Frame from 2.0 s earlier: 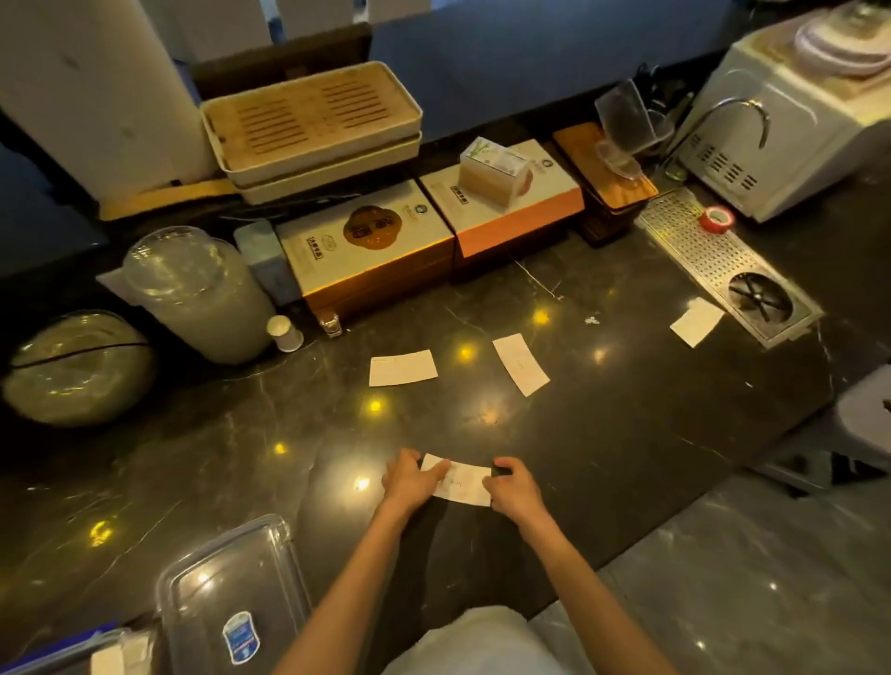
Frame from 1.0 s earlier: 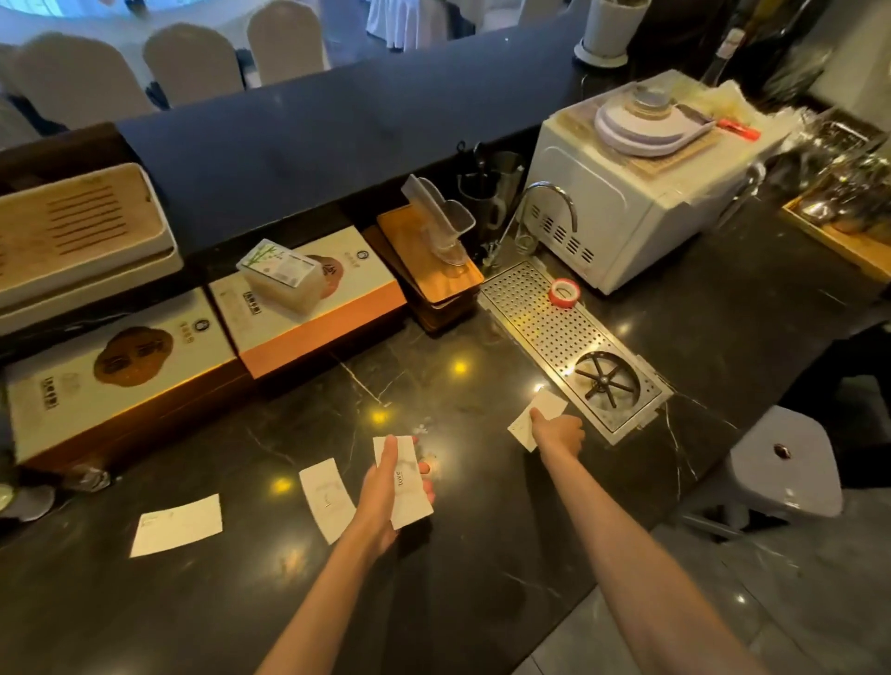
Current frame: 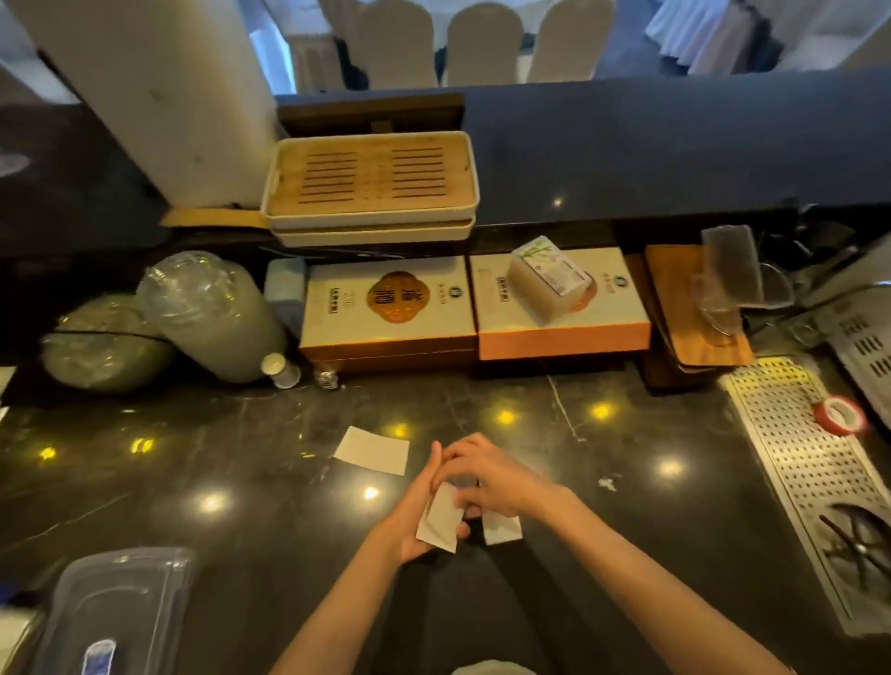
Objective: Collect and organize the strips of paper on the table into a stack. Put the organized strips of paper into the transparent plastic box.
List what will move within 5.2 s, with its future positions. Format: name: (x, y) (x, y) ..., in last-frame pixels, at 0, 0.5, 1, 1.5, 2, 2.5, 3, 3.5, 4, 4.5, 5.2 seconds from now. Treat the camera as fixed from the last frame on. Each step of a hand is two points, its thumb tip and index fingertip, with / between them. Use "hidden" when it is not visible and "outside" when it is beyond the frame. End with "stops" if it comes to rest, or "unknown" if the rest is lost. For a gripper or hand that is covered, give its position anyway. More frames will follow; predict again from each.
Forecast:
white paper strip: (437, 529) (420, 526) (425, 545) (393, 553) (326, 596) (275, 584) (223, 561) (252, 628) hidden hidden hidden
white paper strip: (444, 511) (431, 463) (442, 481) hidden hidden hidden hidden hidden hidden hidden hidden
white paper strip: (501, 523) (501, 523) (501, 523) (496, 502) (420, 511) (284, 572) (237, 553) hidden hidden hidden hidden
white paper strip: (373, 450) (373, 450) (373, 450) (373, 450) (373, 450) (373, 450) (363, 450) (300, 589) hidden hidden hidden
left hand: (449, 445)/(488, 477) (433, 503)/(440, 475) (429, 483)/(459, 493) (398, 517)/(397, 495) (334, 563)/(331, 540) (281, 558)/(279, 529) (227, 546)/(230, 520) (256, 575)/(284, 579) outside outside outside
right hand: (455, 495)/(432, 488) (444, 496)/(428, 482) (441, 510)/(439, 486) (495, 506)/(512, 493) (426, 528)/(439, 519) (315, 539)/(313, 544) (368, 471)/(383, 440) (295, 610)/(299, 601) outside outside outside

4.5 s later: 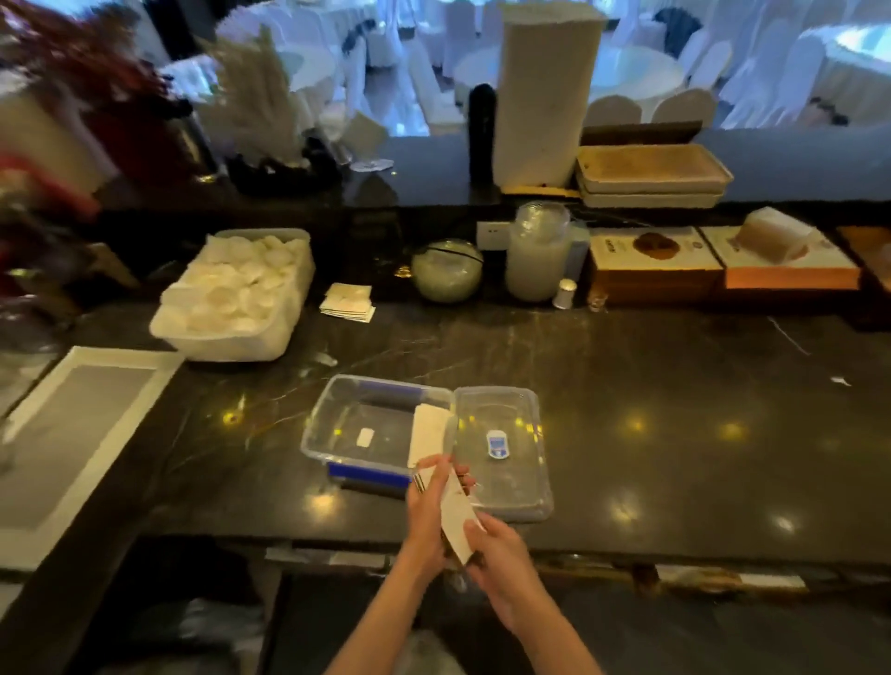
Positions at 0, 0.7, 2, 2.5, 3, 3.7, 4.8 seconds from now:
stack of paper strips: (348, 302) (348, 302) (348, 302) (355, 284) (358, 305) (288, 343) (269, 429)
left hand: (448, 463)/(456, 461) (255, 363)/(260, 355) (348, 300)/(326, 302) (347, 275)/(335, 274) (349, 297)/(334, 293) (284, 349)/(278, 327) (249, 414)/(252, 409)
right hand: (464, 526)/(458, 511) (283, 367)/(282, 344) (359, 303)/(374, 308) (358, 278)/(368, 284) (362, 301)/(378, 301) (297, 321)/(309, 329) (281, 412)/(292, 400)

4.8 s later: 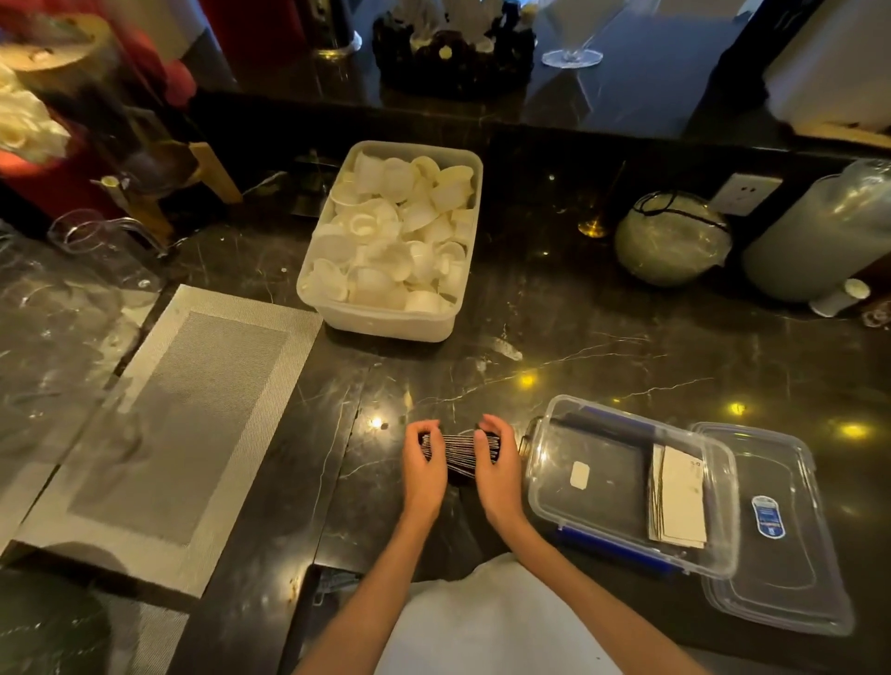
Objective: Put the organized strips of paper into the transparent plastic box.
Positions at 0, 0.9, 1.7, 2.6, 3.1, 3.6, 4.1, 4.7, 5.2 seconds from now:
stack of paper strips: (459, 451) (458, 431) (454, 424) (458, 434) (472, 402) (506, 369) (675, 461) (672, 495) (660, 482)
left hand: (436, 429)/(437, 422) (428, 405)/(438, 411) (429, 409)/(442, 408) (431, 412)/(444, 406) (449, 327)/(463, 333) (471, 308)/(500, 308) (640, 386)/(692, 413) (650, 410)/(690, 441) (655, 462)/(648, 450)
right hand: (480, 434)/(486, 414) (482, 413)/(482, 404) (480, 406)/(470, 401) (486, 412)/(471, 406) (484, 406)/(488, 389) (597, 394)/(612, 366) (777, 450)/(787, 400) (688, 508)/(661, 480) (673, 491)/(669, 467)

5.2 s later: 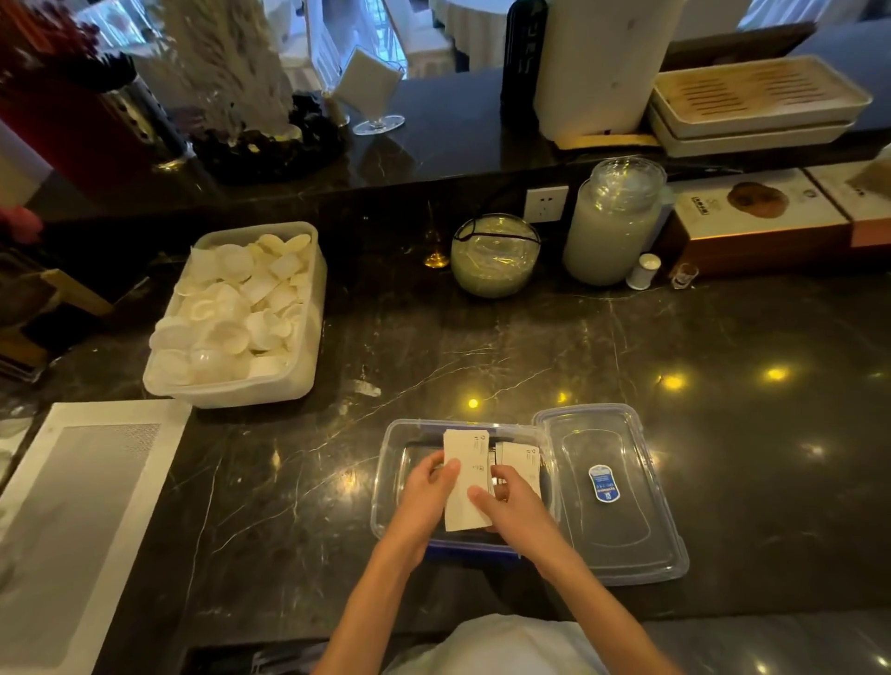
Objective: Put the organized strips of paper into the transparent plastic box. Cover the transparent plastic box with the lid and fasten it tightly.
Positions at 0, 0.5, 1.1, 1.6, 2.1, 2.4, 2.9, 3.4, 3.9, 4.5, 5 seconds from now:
transparent lid with blue label: (607, 490) (607, 490) (607, 490) (607, 490) (607, 490) (604, 492) (596, 495) (593, 408) (471, 471) (470, 478) (470, 482)
left hand: (456, 462)/(458, 452) (450, 472)/(448, 465) (459, 463)/(461, 459) (463, 467)/(462, 464) (464, 459)/(452, 424) (557, 407)/(563, 390) (597, 437)/(583, 412) (532, 350)/(530, 333) (387, 467)/(386, 463) (388, 472)/(383, 459) (390, 480)/(379, 455)
right hand: (471, 485)/(478, 463) (455, 474)/(458, 460) (461, 470)/(466, 459) (460, 470)/(463, 463) (495, 442)/(485, 430) (647, 496)/(641, 486) (640, 562)/(661, 559) (663, 477)/(702, 450) (538, 466)/(568, 433) (537, 485)/(559, 451) (536, 487)/(554, 455)

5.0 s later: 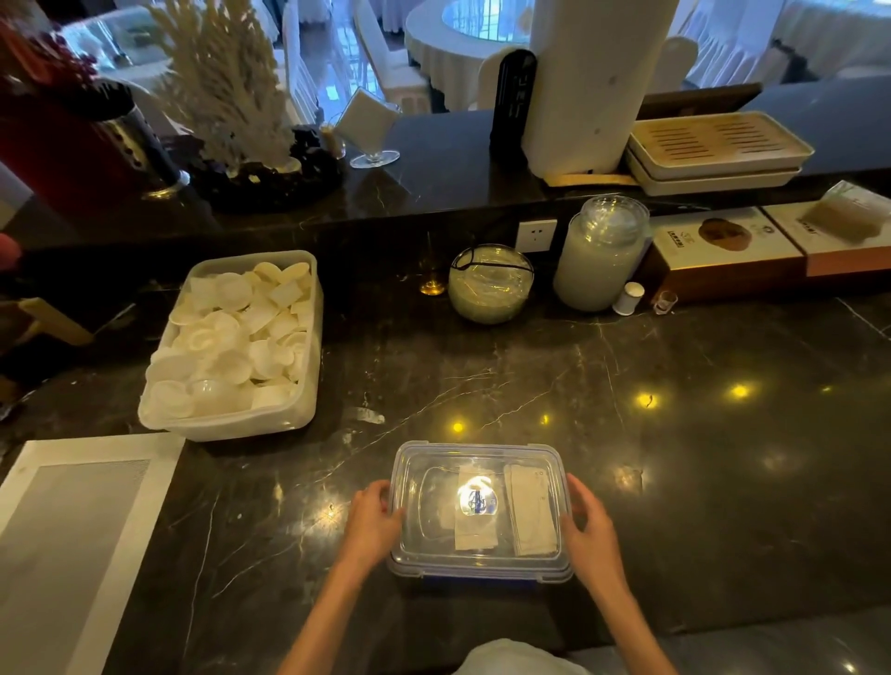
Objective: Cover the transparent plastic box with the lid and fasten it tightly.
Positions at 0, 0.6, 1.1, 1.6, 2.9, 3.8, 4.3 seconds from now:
transparent plastic box with blue clips: (480, 516) (479, 516) (464, 486) (475, 487) (477, 485) (465, 489) (464, 486)
transparent lid with blue label: (480, 507) (479, 507) (466, 476) (474, 478) (475, 477) (465, 481) (464, 478)
left hand: (406, 508)/(391, 484) (410, 488)/(395, 467) (421, 509)/(401, 499) (435, 486)/(405, 480) (434, 488)/(420, 464) (472, 536)/(461, 535) (397, 503)/(361, 495)
right hand: (552, 509)/(565, 476) (550, 519)/(561, 478) (493, 413)/(460, 387) (503, 465)/(534, 431) (507, 476)/(533, 477) (501, 427)/(493, 419) (524, 489)/(538, 473)

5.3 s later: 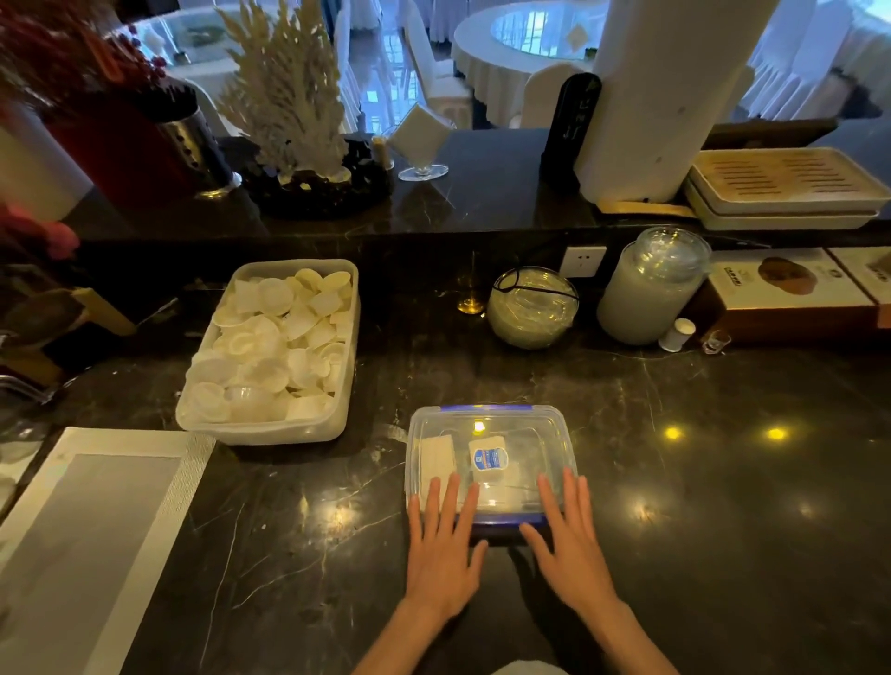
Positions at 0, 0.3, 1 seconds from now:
transparent plastic box with blue clips: (490, 473) (444, 406) (430, 389)
transparent lid with blue label: (490, 463) (444, 399) (429, 382)
left hand: (486, 545)/(472, 485) (442, 467)/(428, 414) (413, 454)/(413, 395)
right hand: (523, 525)/(548, 471) (469, 457)/(482, 409) (456, 443)/(465, 389)

